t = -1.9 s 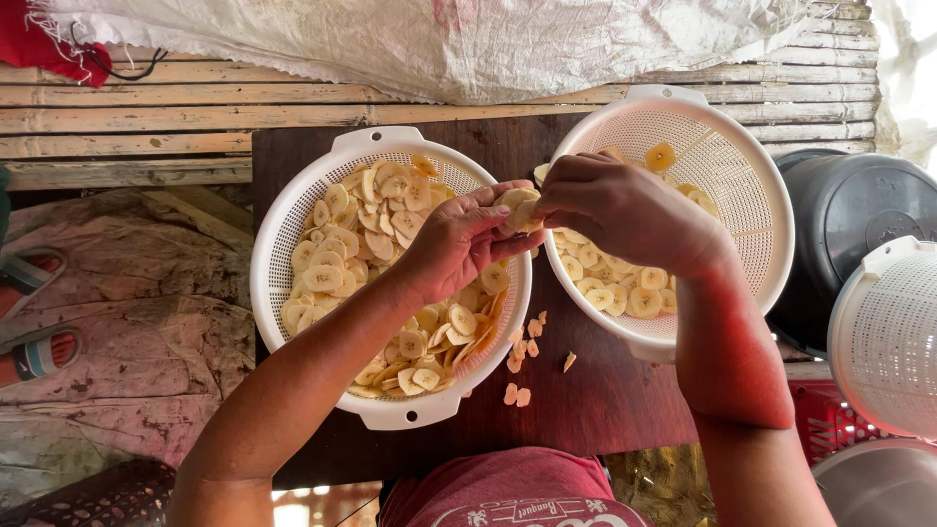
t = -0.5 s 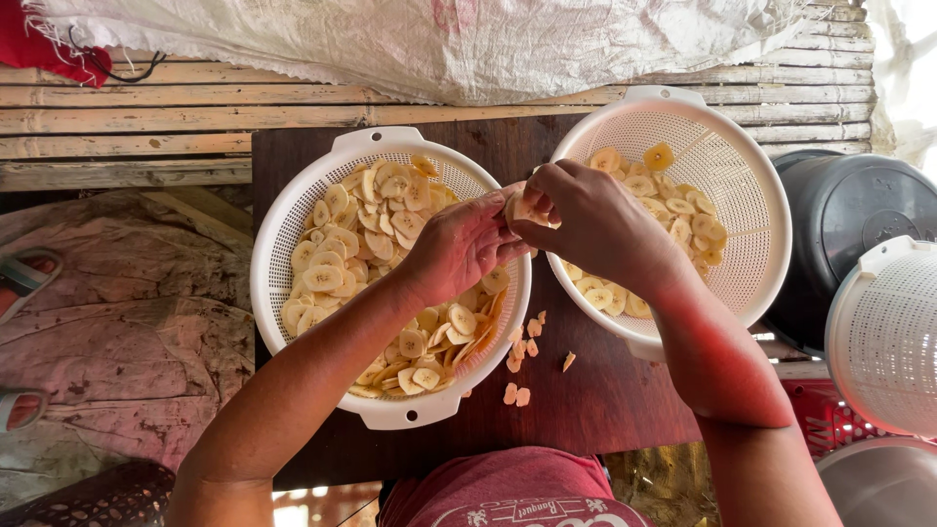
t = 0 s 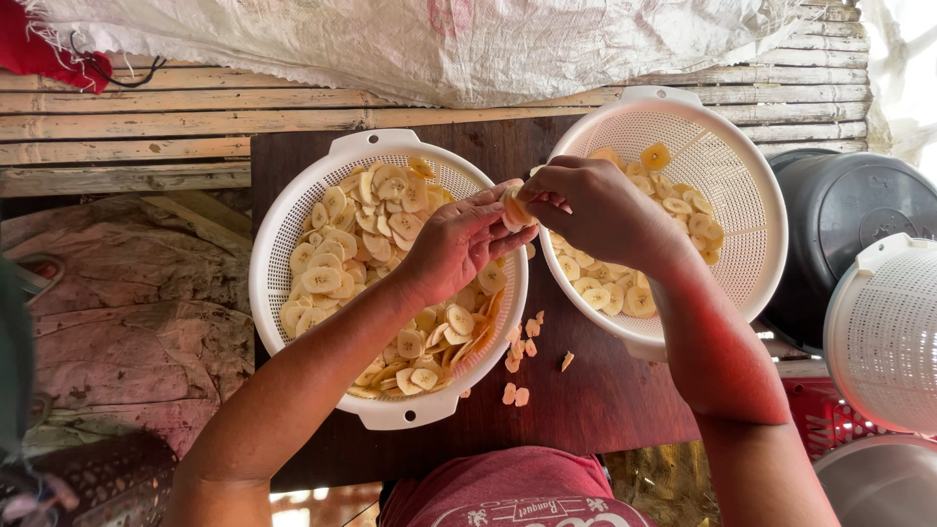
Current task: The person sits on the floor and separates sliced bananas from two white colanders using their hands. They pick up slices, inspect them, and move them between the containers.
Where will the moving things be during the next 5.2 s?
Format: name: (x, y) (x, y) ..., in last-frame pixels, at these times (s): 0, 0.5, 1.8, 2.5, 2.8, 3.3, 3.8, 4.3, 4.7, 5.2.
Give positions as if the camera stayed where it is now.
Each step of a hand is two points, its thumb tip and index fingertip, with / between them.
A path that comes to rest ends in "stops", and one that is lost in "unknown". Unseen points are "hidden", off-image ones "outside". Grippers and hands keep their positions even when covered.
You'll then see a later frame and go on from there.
small stack of banana slices: (517, 205) (511, 199) (514, 214) (522, 208) (530, 206) (543, 205) (544, 204) (551, 218) (546, 207) (544, 208)
left hand: (497, 199)/(529, 190) (480, 191)/(517, 180) (497, 204)/(526, 182) (497, 202)/(524, 189) (506, 200)/(531, 186) (510, 191)/(556, 195) (516, 207)/(539, 183) (531, 221)/(539, 197) (537, 233)/(536, 187) (540, 231)/(537, 181)
right hand: (525, 206)/(528, 199) (608, 251)/(609, 243) (531, 225)/(516, 199) (681, 153)/(659, 171) (601, 199)/(604, 178) (541, 234)/(538, 216) (634, 185)/(639, 180) (557, 245)/(549, 213) (559, 234)/(554, 210) (563, 224)/(551, 204)

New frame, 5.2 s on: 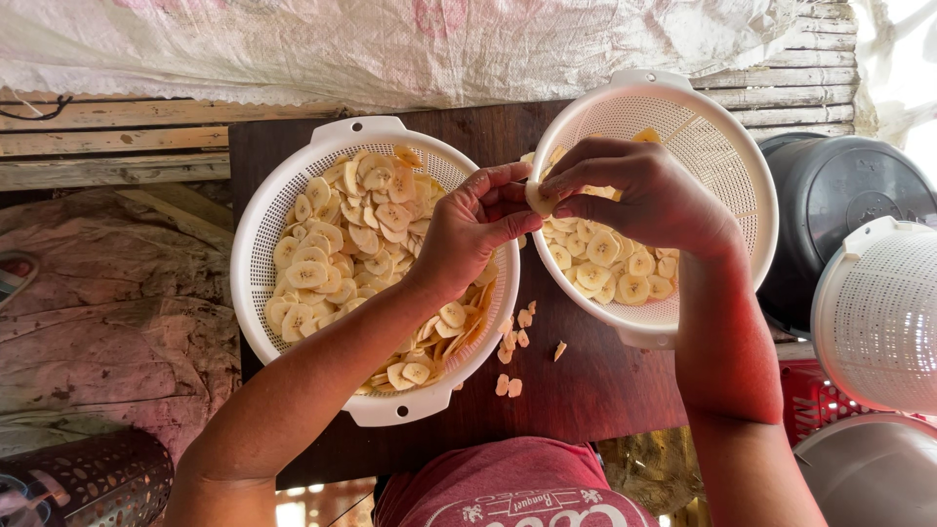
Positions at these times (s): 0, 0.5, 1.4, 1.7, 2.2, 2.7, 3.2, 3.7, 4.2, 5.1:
white plastic colander of banana slices: (375, 271) (375, 271) (375, 271) (376, 268) (373, 264) (382, 256) (386, 251) (384, 254) (383, 262) (383, 262)
small stack of banana slices: (539, 198) (531, 198) (614, 198) hidden hidden hidden hidden hidden hidden hidden
left hand: (535, 221)/(531, 170) (526, 211)/(521, 163) (527, 213)/(519, 198) (525, 235)/(503, 227) (528, 238)/(489, 203) (525, 218)/(503, 199) (520, 314)/(494, 294) (525, 287)/(520, 284) (445, 230)/(459, 200) (453, 196)/(456, 185)
right hand: (558, 213)/(546, 193) (544, 198)/(540, 187) (620, 179)/(600, 173) (592, 196)/(588, 160) (575, 207)/(575, 192) (567, 205)/(562, 192) (536, 270)/(537, 257) (535, 296)/(526, 276) (530, 261)/(518, 260) (520, 200)/(512, 194)

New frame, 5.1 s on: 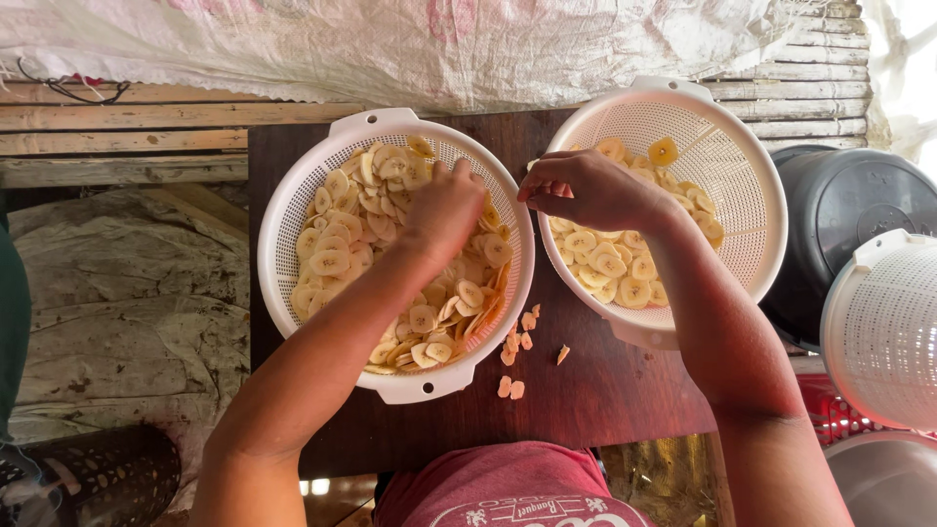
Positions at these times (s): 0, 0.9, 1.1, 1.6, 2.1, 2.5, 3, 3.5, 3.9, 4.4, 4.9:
handful of banana slices: hidden (501, 186) (505, 188) (515, 198) (525, 207) (523, 220) (524, 221) (524, 219) (521, 216) (534, 216) (529, 224)
left hand: (463, 199)/(465, 188) (510, 197)/(514, 169) (511, 198)/(519, 161) (512, 185)/(534, 172) (502, 157)/(553, 183) (493, 150)/(558, 186) (502, 157)/(558, 190) (514, 172)/(554, 190) (505, 166)/(546, 191) (518, 186)/(558, 194) (512, 178)/(556, 193)
right hand: (528, 203)/(520, 198) (546, 189)/(541, 174) (598, 166)/(594, 156) (542, 213)/(541, 202) (616, 193)/(615, 183) (529, 227)/(528, 199) (529, 215)/(530, 185) (525, 212)/(537, 191) (526, 213)/(539, 202) (648, 162)/(646, 158) (550, 201)/(558, 190)

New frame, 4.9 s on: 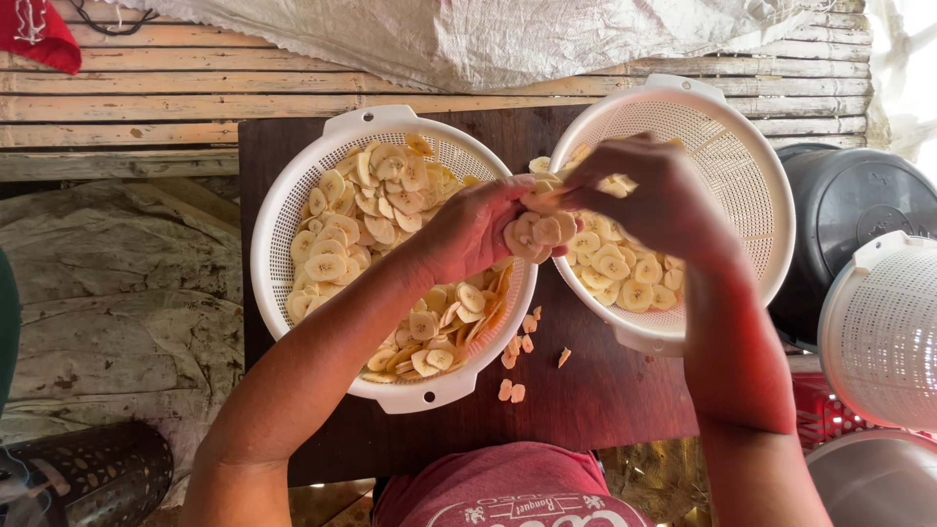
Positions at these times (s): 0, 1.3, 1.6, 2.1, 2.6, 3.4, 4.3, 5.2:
handful of banana slices: (539, 222) (536, 212) (536, 211) (538, 210) (536, 201) (529, 211) (521, 226) (522, 211)
left hand: (523, 176)/(566, 191) (539, 195)/(551, 181) (534, 195)/(547, 180) (538, 197)/(546, 184) (531, 189)/(546, 180) (521, 168)/(553, 186) (522, 176)/(530, 211) (517, 167)/(543, 190)
right hand: (562, 199)/(569, 188) (569, 200)/(573, 175) (577, 195)/(584, 185) (617, 165)/(616, 150) (579, 200)/(568, 180) (566, 191)/(568, 177) (537, 190)/(538, 165) (547, 205)/(545, 175)

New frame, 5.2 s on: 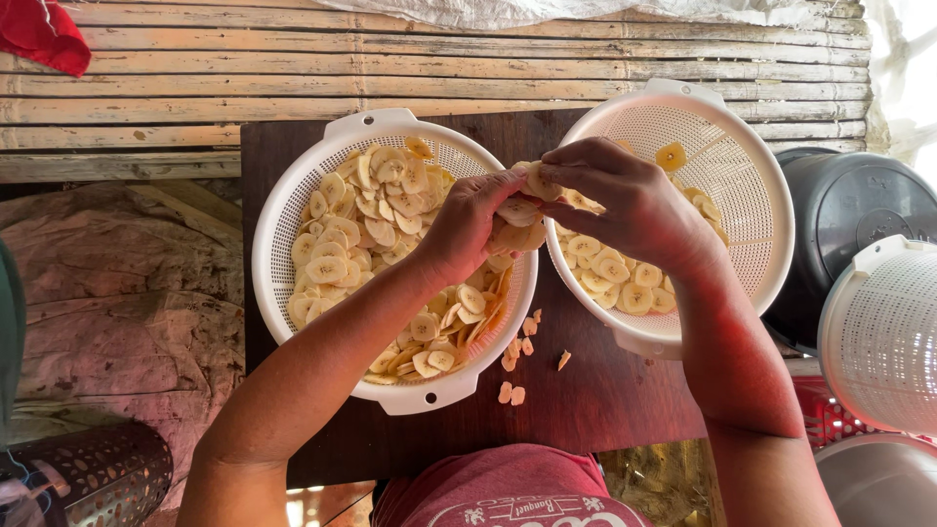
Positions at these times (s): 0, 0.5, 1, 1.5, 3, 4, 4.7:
white plastic colander of banana slices: (669, 217) (669, 217) (669, 217) (669, 217) (665, 220) (668, 243) (668, 243)
handful of banana slices: (520, 212) (526, 217) (524, 225) (525, 233) (537, 222) (541, 209) (544, 222)
left hand: (515, 169)/(540, 191) (533, 187)/(556, 196) (530, 190)/(551, 205) (548, 204)/(560, 205) (523, 224)/(546, 183) (511, 196)/(544, 166) (539, 209)/(555, 178)
right hand: (545, 206)/(543, 177) (634, 150)/(648, 143) (572, 219)/(559, 193) (576, 192)/(571, 183) (695, 138)/(720, 93) (572, 159)/(554, 129) (563, 198)/(557, 194)

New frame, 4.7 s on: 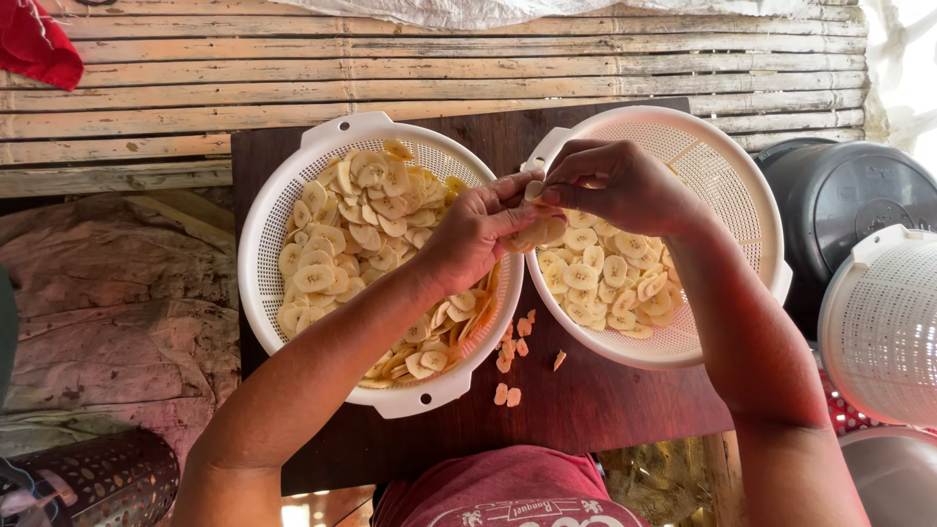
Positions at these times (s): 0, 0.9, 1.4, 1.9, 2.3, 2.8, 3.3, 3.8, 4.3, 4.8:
left hand: (528, 208)/(544, 177) (524, 189)/(548, 197) (504, 175)/(547, 190) (501, 173)/(531, 174) (537, 237)/(531, 165) (539, 221)/(544, 177) (531, 208)/(544, 185) (525, 201)/(542, 188) (528, 212)/(551, 188) (531, 207)/(550, 198)
right hand: (551, 197)/(545, 193) (563, 222)/(562, 196) (589, 195)/(588, 174) (591, 198)/(603, 188) (559, 253)/(552, 231) (611, 199)/(610, 184) (581, 238)/(580, 226) (593, 212)/(587, 207) (572, 220)/(569, 199) (579, 325)/(571, 316)

